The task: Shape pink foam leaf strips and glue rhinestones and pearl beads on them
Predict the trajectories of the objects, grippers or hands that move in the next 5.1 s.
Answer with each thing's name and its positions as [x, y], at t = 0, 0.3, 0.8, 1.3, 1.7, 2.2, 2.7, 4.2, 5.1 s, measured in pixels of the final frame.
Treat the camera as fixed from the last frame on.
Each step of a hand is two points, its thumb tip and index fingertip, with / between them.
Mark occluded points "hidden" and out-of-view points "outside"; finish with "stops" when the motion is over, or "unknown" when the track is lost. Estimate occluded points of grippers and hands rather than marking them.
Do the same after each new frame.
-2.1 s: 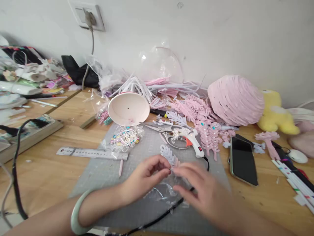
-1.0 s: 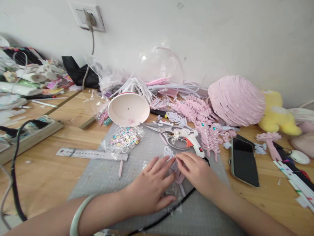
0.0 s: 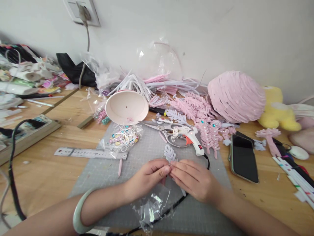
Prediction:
white hot glue gun: [189, 136] [189, 136] [189, 136] [189, 136] [189, 136] [189, 136] [189, 136] [189, 133] [188, 128]
lavender and pink leaf strip: [172, 158] [172, 158] [172, 158] [171, 166] [171, 160] [179, 106] [176, 111] stops
pink leaf strip: hidden hidden hidden hidden hidden hidden [185, 106] [175, 172] [176, 174]
round pink rhinestone: [170, 167] [169, 168] [168, 173] [168, 176] [168, 195] [169, 193] [168, 188] hidden hidden
clear bag of pearl beads: [152, 206] [154, 208] [153, 209] [157, 206] hidden hidden hidden [146, 211] [146, 211]
left hand: [173, 166]/[164, 183] [174, 167]/[164, 183] [173, 172]/[169, 182] [174, 177]/[167, 186] [172, 200]/[168, 202] [172, 200]/[169, 202] [172, 192]/[166, 198] [169, 192]/[172, 186] [168, 192]/[171, 185]
right hand: [175, 177]/[169, 172] [175, 177]/[169, 173] [183, 171]/[177, 170] [182, 183]/[177, 180] [192, 175]/[186, 178] [187, 106]/[187, 109] [184, 108]/[186, 105] [192, 142]/[198, 149] [187, 144]/[196, 134]

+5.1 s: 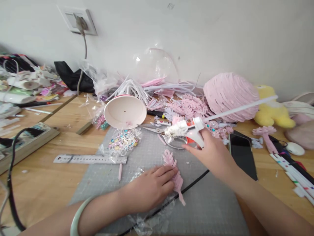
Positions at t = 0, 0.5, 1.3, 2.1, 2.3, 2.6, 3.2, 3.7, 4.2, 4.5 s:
white hot glue gun: [185, 130] [189, 150] [188, 148] [189, 148] [189, 148] [189, 150] [194, 136] [191, 137] stops
round pink rhinestone: hidden hidden hidden hidden hidden hidden hidden [166, 165] [169, 179] [171, 172]
left hand: [169, 195]/[172, 187] [169, 195]/[172, 189] [169, 195]/[173, 190] [169, 196]/[173, 190] [169, 196]/[173, 190] [169, 196]/[173, 191] [170, 195]/[172, 191] [166, 163]/[169, 174] [171, 176]/[169, 188] [169, 174]/[168, 184]
right hand: [185, 145]/[193, 135] [199, 155]/[198, 151] [200, 156]/[194, 150] [200, 156]/[195, 148] [202, 157]/[196, 149] [203, 159]/[195, 153] [195, 145]/[200, 147] [195, 137]/[198, 143] [171, 184]/[168, 180] [174, 174]/[171, 170]

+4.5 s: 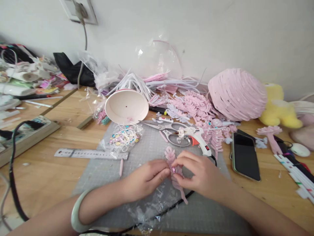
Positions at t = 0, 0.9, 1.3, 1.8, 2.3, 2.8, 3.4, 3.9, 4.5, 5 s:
round pink rhinestone: [174, 170] [170, 150] [169, 150] stops
left hand: [171, 172]/[170, 182] [173, 195]/[177, 176] [173, 194]/[178, 176] [173, 195]/[178, 178] [173, 194]/[178, 177] [173, 194]/[177, 176] [169, 177]/[173, 172] [161, 158]/[162, 160] [161, 160]/[163, 152] [161, 160]/[164, 153]
right hand: [176, 172]/[174, 168] [171, 152]/[169, 149] [173, 150]/[169, 147] [173, 156]/[169, 151] [177, 155]/[169, 151] [179, 157]/[168, 151] [171, 156]/[172, 155] [171, 155]/[173, 157] [168, 158]/[172, 150] [169, 154]/[171, 154]

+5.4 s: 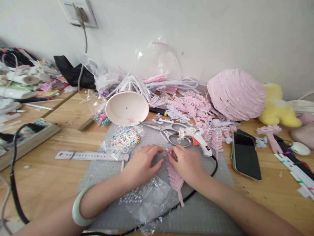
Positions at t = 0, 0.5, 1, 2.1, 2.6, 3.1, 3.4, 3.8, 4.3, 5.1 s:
pink leaf strip: [175, 176] [178, 174] [174, 177] [167, 186] [166, 190] [168, 190] [169, 190] [170, 189] [170, 186] [173, 187]
round pink rhinestone: [167, 151] [166, 152] [164, 156] [164, 158] [166, 161] [165, 159] [164, 160] [166, 159] [167, 160] [171, 160]
left hand: [162, 160]/[164, 154] [162, 158]/[164, 152] [163, 155]/[162, 158] [171, 163]/[166, 167] [172, 167]/[165, 171] [173, 165]/[166, 170] [173, 164]/[167, 170] [173, 164]/[168, 168] [171, 165]/[170, 167] [165, 162]/[165, 163]
right hand: [170, 153]/[170, 154] [169, 155]/[171, 159] [168, 157]/[166, 159] [172, 162]/[170, 162] [174, 165]/[172, 166] [175, 161]/[173, 164] [175, 162]/[172, 165] [173, 155]/[171, 156] [169, 159]/[169, 161] [170, 160]/[171, 163]

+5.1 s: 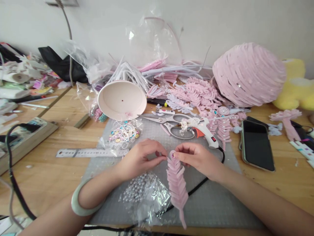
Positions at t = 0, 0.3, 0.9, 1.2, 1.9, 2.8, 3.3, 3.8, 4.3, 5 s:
pink leaf strip: [177, 184] [180, 181] [179, 180] [180, 180] [178, 178] [179, 178] [180, 177] [177, 176] [178, 170] [178, 163]
round pink rhinestone: [173, 155] [174, 152] [175, 150] [174, 150] [177, 147] [174, 147] [175, 146] [176, 144] [176, 139] [173, 135]
right hand: [172, 155]/[174, 158] [171, 159]/[172, 157] [173, 154]/[173, 153] [171, 157]/[173, 155] [174, 153]/[174, 151] [171, 162]/[172, 152] [172, 159]/[173, 149] [173, 158]/[173, 147] [173, 158]/[173, 143] [172, 158]/[171, 145]

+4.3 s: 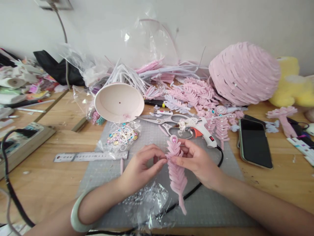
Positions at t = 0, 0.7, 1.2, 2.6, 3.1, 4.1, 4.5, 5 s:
pink leaf strip: [177, 170] [176, 164] [178, 170] [174, 165] [175, 162] [175, 161] [175, 164] [175, 166]
round pink rhinestone: [174, 140] [171, 136] [168, 140] [173, 136] [177, 133] [173, 132] [176, 134] [180, 136]
right hand: [171, 159]/[171, 143] [170, 159]/[169, 145] [170, 165]/[168, 148] [169, 159]/[171, 146] [170, 161]/[171, 145] [171, 162]/[171, 146] [170, 165]/[170, 148] [170, 168]/[172, 152]

